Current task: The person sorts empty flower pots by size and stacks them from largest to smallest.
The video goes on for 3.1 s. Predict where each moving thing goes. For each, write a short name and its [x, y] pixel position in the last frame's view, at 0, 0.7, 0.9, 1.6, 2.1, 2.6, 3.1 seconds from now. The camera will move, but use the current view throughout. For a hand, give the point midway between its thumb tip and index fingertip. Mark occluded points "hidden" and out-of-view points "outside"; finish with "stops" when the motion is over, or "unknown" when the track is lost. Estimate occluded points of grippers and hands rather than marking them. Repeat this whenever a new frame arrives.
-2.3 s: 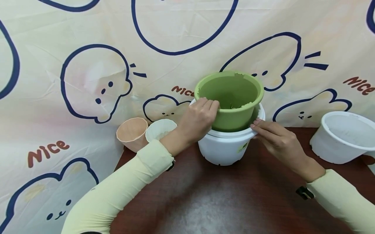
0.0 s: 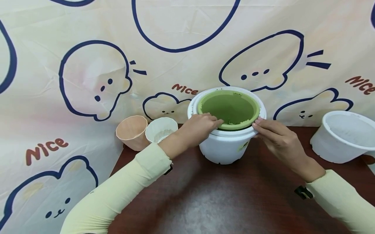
left hand: [213, 124] [214, 126] [214, 126] [212, 124] [206, 132] [203, 131] unknown

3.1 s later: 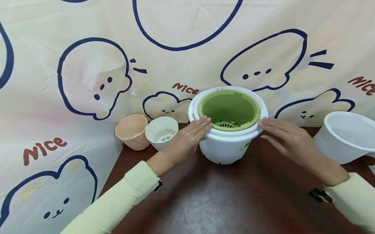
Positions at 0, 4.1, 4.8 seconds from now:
medium white flower pot: [346, 136] [350, 105] [348, 100]
right hand: [259, 132] [354, 120] [351, 117]

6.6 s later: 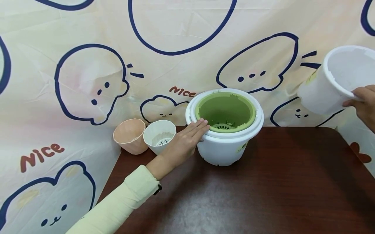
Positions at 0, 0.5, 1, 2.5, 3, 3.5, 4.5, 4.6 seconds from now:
medium white flower pot: [338, 80] [335, 75] [332, 71] [306, 61] [290, 61] [272, 64] [245, 80] [244, 83]
right hand: [343, 95] [340, 92] [335, 88] [307, 84] [291, 87] [276, 89] [249, 101] [248, 102]

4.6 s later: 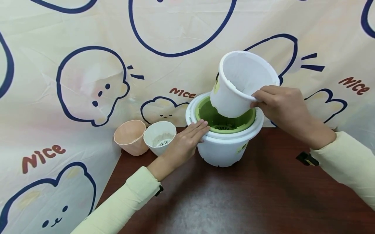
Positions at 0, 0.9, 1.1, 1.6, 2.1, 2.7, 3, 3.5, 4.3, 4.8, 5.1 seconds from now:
medium white flower pot: [243, 83] [231, 99] [230, 101] [230, 106] [228, 107] [226, 110] [225, 111] [224, 112] stops
right hand: [247, 103] [234, 114] [233, 116] [233, 119] [229, 123] [224, 128] [222, 129] [219, 126] stops

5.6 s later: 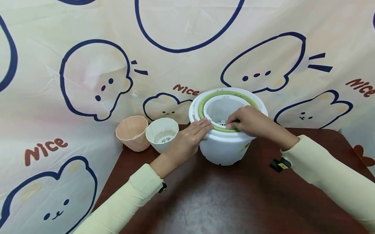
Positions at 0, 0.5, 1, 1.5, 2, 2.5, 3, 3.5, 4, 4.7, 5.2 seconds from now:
small peach flower pot: [133, 133] [133, 133] [133, 133] [133, 133] [133, 133] [133, 133] [133, 133] [133, 133] [135, 132] [131, 135] [125, 118]
left hand: [205, 131] [206, 131] [205, 132] [205, 132] [206, 131] [204, 130] [194, 128] [136, 136] [129, 139] [123, 144] [117, 131]
right hand: [222, 128] [239, 138] [252, 132] [256, 131] [255, 132] [250, 132] stops

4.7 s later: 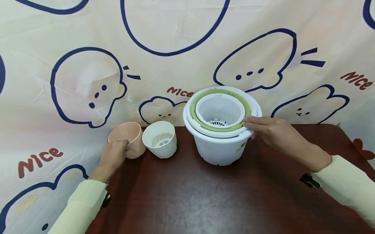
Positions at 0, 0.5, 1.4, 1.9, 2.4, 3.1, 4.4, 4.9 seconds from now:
small peach flower pot: [127, 140] [119, 123] [114, 92] [124, 84] [129, 78] [145, 73] [174, 72] [193, 76]
left hand: [119, 149] [112, 137] [107, 106] [117, 100] [123, 96] [137, 95] [167, 93] [184, 96]

